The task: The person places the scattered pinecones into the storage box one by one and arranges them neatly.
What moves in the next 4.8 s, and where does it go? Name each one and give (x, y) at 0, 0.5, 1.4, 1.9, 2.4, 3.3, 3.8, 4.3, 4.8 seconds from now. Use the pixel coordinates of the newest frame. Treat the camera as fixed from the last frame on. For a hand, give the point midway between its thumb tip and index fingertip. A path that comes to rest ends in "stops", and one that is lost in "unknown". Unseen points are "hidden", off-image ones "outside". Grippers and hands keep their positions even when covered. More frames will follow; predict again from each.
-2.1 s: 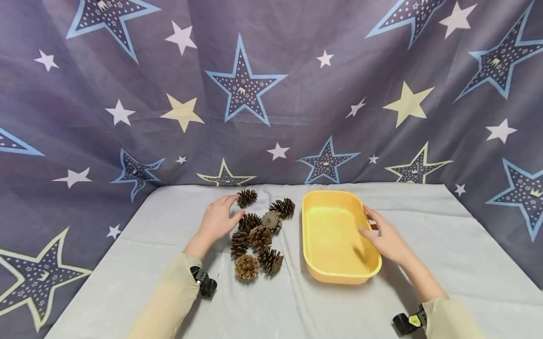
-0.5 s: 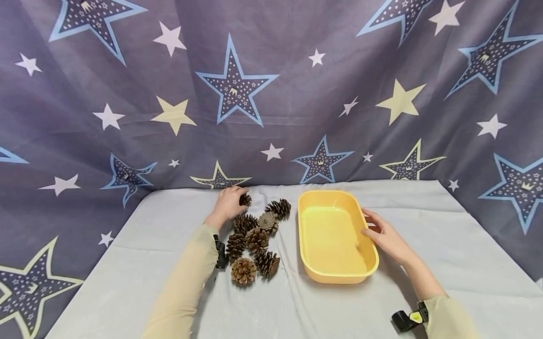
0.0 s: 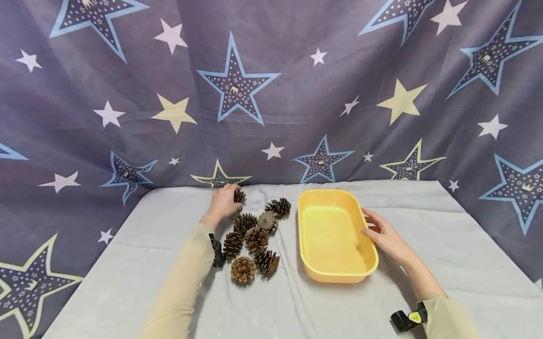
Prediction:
brown pinecone: (238, 197) (235, 192) (245, 186) (257, 186) (267, 188) (302, 185) (321, 193) (332, 203) (334, 208)
left hand: (237, 195) (234, 190) (245, 185) (257, 185) (267, 186) (301, 184) (319, 193) (330, 202) (332, 204)

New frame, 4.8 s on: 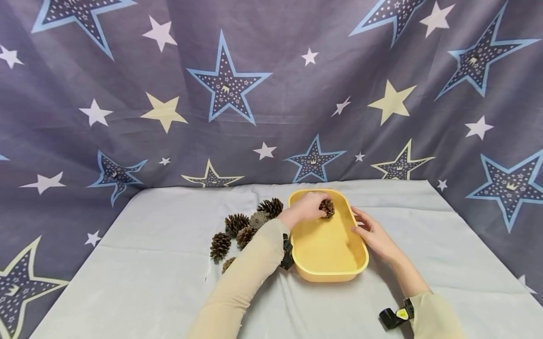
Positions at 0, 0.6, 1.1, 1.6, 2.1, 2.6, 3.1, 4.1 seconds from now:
left hand: (324, 204) (325, 203) (322, 202) (303, 194) (283, 193) (270, 196) (262, 202) (263, 203)

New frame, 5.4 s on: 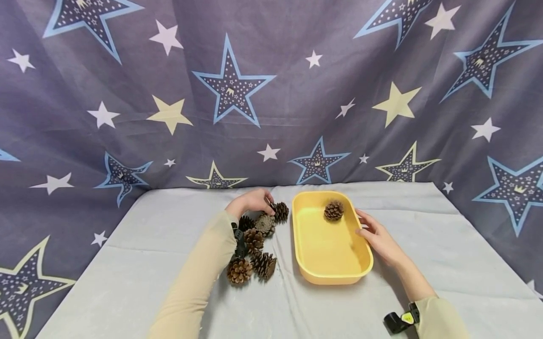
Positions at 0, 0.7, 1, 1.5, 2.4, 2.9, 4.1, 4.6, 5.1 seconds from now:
brown pinecone: (279, 212) (277, 203) (278, 201) (277, 189) (303, 197) (311, 204) (309, 208) (309, 209) (306, 212)
left hand: (268, 208) (268, 200) (269, 197) (268, 186) (295, 191) (307, 199) (310, 204) (309, 205) (308, 200)

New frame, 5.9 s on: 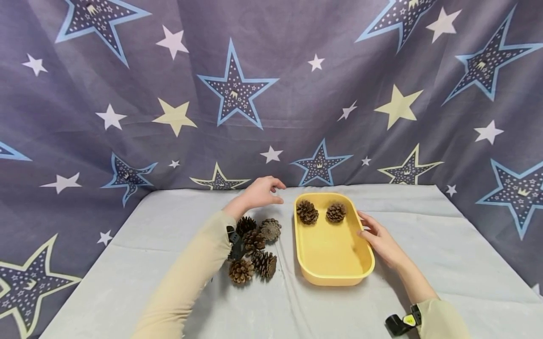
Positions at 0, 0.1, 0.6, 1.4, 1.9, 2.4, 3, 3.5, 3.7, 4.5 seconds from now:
brown pinecone: (246, 226) (246, 226) (246, 226) (245, 226) (244, 224) (242, 222) (242, 213) (246, 208) (250, 207) (271, 203)
left hand: (279, 195) (275, 196) (257, 204) (249, 218) (248, 221) (246, 218) (245, 209) (249, 205) (253, 204) (274, 198)

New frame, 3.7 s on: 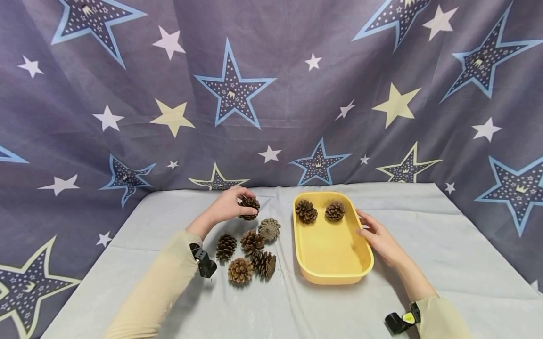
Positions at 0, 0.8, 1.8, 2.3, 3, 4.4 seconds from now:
brown pinecone: (249, 207) (269, 202) (308, 208) (326, 217) (334, 222) (338, 224)
left hand: (251, 203) (272, 198) (311, 203) (327, 212) (335, 218) (338, 220)

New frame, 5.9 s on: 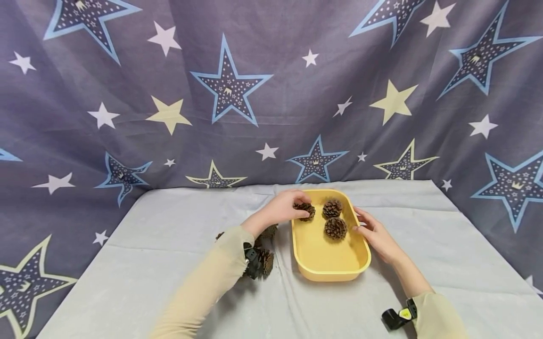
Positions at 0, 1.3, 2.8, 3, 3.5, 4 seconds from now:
grayish pinecone: (269, 231) (267, 228) (268, 216) (269, 214) (272, 209) (282, 207)
left hand: (304, 208) (270, 220) (271, 211) (271, 209) (275, 202) (285, 202)

